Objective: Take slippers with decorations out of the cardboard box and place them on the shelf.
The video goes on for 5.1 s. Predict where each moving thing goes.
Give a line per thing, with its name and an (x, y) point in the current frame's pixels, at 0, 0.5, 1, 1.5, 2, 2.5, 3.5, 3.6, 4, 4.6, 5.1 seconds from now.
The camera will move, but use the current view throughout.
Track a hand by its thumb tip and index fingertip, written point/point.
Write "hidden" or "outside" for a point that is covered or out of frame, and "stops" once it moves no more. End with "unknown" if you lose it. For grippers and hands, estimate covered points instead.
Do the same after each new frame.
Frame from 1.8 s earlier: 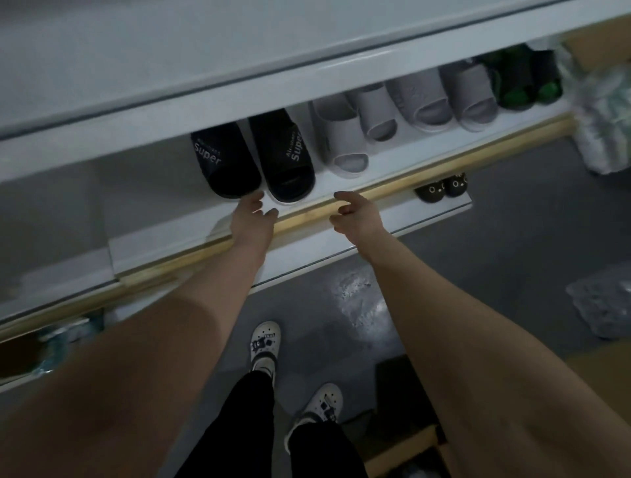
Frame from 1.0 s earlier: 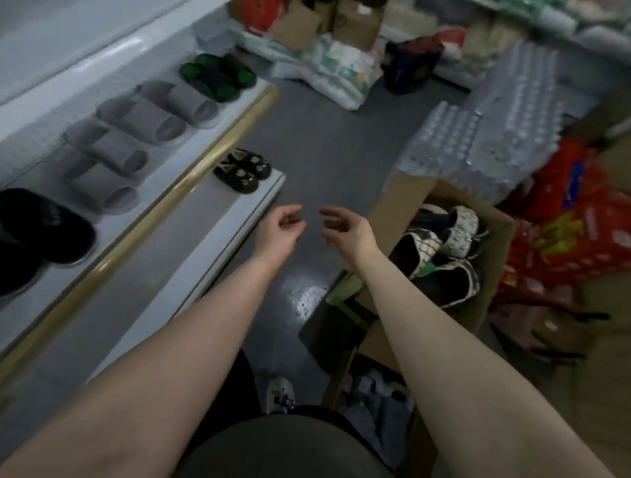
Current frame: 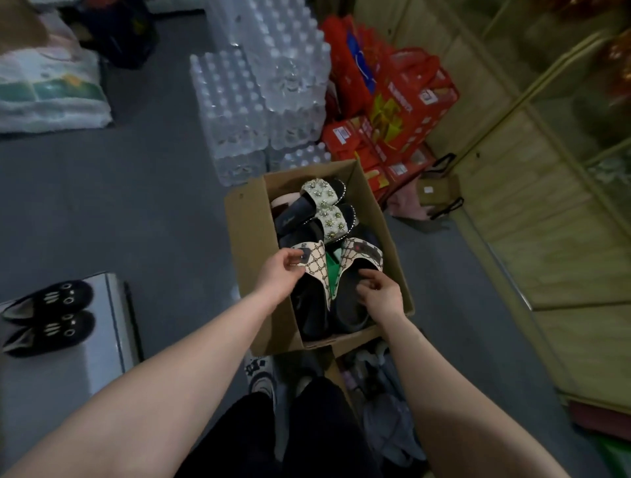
black slipper with beige patterned strap: (355, 282) (357, 281) (352, 270) (327, 236) (286, 224) (279, 223) (272, 269) (268, 293) (243, 399) outside outside
black slipper with beige patterned strap: (311, 284) (316, 286) (313, 292) (313, 292) (311, 281) (310, 272) (333, 271) (343, 285) (315, 344) outside outside
left hand: (303, 268)/(303, 253) (319, 249)/(320, 237) (331, 236)/(327, 226) (287, 220)/(280, 214) (256, 252)/(241, 238) (249, 251)/(243, 252) (277, 307)/(267, 290) (280, 329)/(265, 310) (278, 426)/(242, 406) outside outside
right hand: (358, 289)/(357, 273) (374, 245)/(372, 236) (355, 241)/(351, 239) (352, 214)/(350, 203) (319, 242)/(322, 231) (321, 236)/(333, 228) (348, 284)/(349, 285) (354, 300)/(355, 296) (342, 364)/(335, 339) outside outside

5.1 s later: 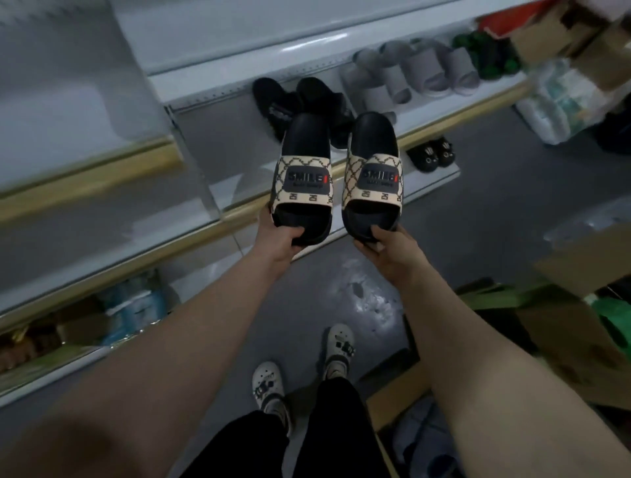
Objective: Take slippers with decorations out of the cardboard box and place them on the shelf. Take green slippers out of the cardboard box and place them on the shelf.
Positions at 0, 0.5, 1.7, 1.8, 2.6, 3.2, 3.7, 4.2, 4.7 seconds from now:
black slipper with beige patterned strap: (305, 179) (192, 187) (200, 159) (200, 157) (199, 163) hidden hidden hidden hidden
black slipper with beige patterned strap: (374, 177) (258, 169) (225, 128) (225, 128) (225, 128) hidden hidden hidden hidden
left hand: (307, 232)/(289, 206) (212, 233)/(189, 214) (219, 193)/(201, 190) (225, 191)/(201, 186) (383, 197)/(385, 182) (592, 210)/(598, 201) outside outside outside
right hand: (368, 231)/(371, 216) (279, 213)/(282, 207) (264, 179)/(264, 166) (271, 183)/(270, 169) (413, 211)/(416, 192) (599, 247)/(608, 232) outside outside outside

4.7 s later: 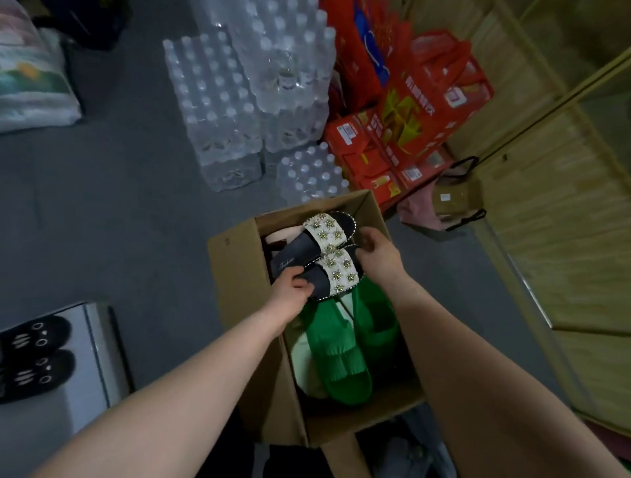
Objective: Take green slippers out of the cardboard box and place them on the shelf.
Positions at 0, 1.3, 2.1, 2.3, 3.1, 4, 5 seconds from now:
slipper with white jeweled strap: (330, 274) (331, 279) (323, 303) (320, 304) (320, 303) outside hidden
slipper with white jeweled strap: (315, 239) (354, 232) (365, 293) (364, 292) (378, 315) (129, 276) hidden
left hand: (311, 288)/(302, 272) (320, 284)/(313, 275) (338, 310)/(308, 281) (351, 322)/(313, 307) (323, 345)/(308, 294) outside unknown
right hand: (360, 252)/(361, 230) (383, 253)/(392, 242) (373, 332)/(390, 318) (371, 329)/(392, 303) (389, 308)/(378, 294) (169, 260)/(177, 209) unknown

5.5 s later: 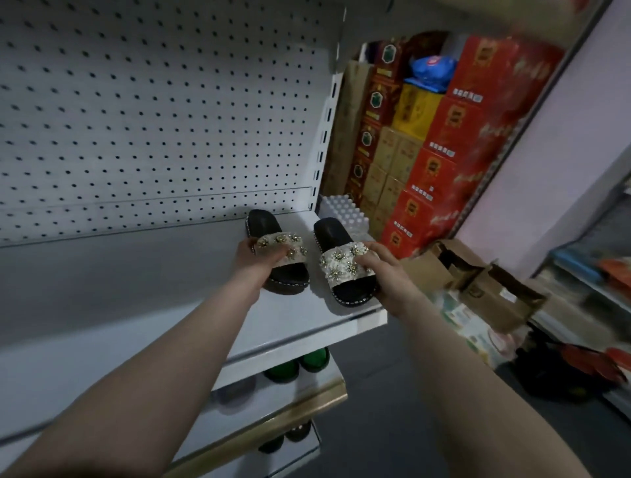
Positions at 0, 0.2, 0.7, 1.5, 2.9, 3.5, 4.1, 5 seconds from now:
slipper with white jeweled strap: (277, 251) (280, 251) (278, 250) (253, 263) stops
slipper with white jeweled strap: (345, 262) (334, 260) (329, 257) (301, 287) stops
left hand: (289, 246)/(269, 242) (293, 244)/(272, 238) (288, 246)/(271, 233) (318, 307)/(333, 286) unknown
right hand: (354, 261)/(356, 246) (344, 258)/(343, 247) (349, 253)/(349, 240) (372, 332)/(379, 306) unknown

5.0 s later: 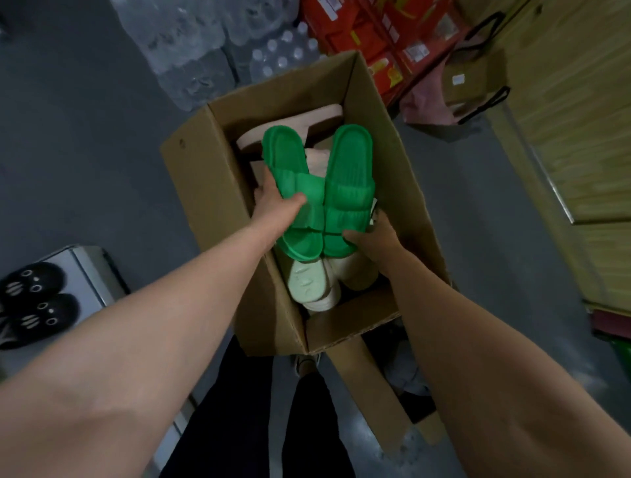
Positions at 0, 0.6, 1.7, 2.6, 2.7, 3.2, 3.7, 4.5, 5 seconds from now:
green slipper: (295, 193) (289, 188) (92, 370) hidden hidden hidden hidden hidden hidden
green slipper: (348, 190) (355, 191) (297, 247) hidden hidden hidden hidden hidden hidden
left hand: (309, 197)/(268, 160) (290, 207)/(262, 157) (153, 353)/outside unknown
right hand: (340, 236)/(370, 212) (365, 226)/(382, 180) (350, 259)/(359, 143) unknown

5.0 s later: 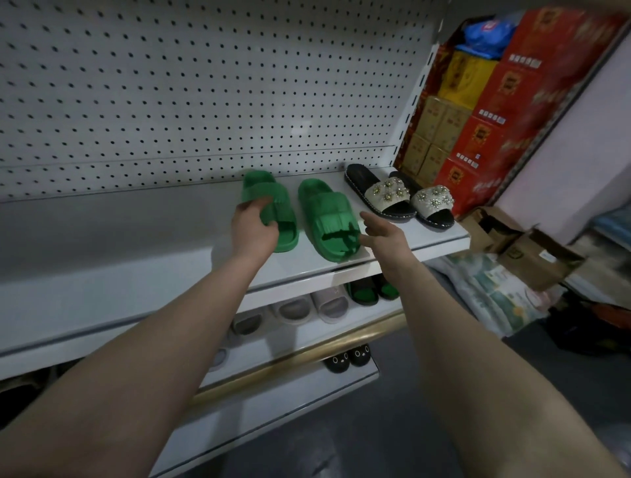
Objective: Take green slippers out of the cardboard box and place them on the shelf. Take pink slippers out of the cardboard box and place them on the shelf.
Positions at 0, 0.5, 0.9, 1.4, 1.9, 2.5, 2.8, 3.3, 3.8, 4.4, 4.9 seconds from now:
green slipper: (270, 210) (257, 206) (257, 206) hidden hidden hidden hidden hidden hidden hidden hidden
left hand: (270, 224)/(270, 200) (300, 262)/(311, 239) (342, 394)/(358, 368) outside outside outside outside outside outside outside outside
right hand: (360, 245)/(361, 218) (361, 290)/(376, 260) (376, 444)/(403, 408) outside outside outside outside outside outside outside outside

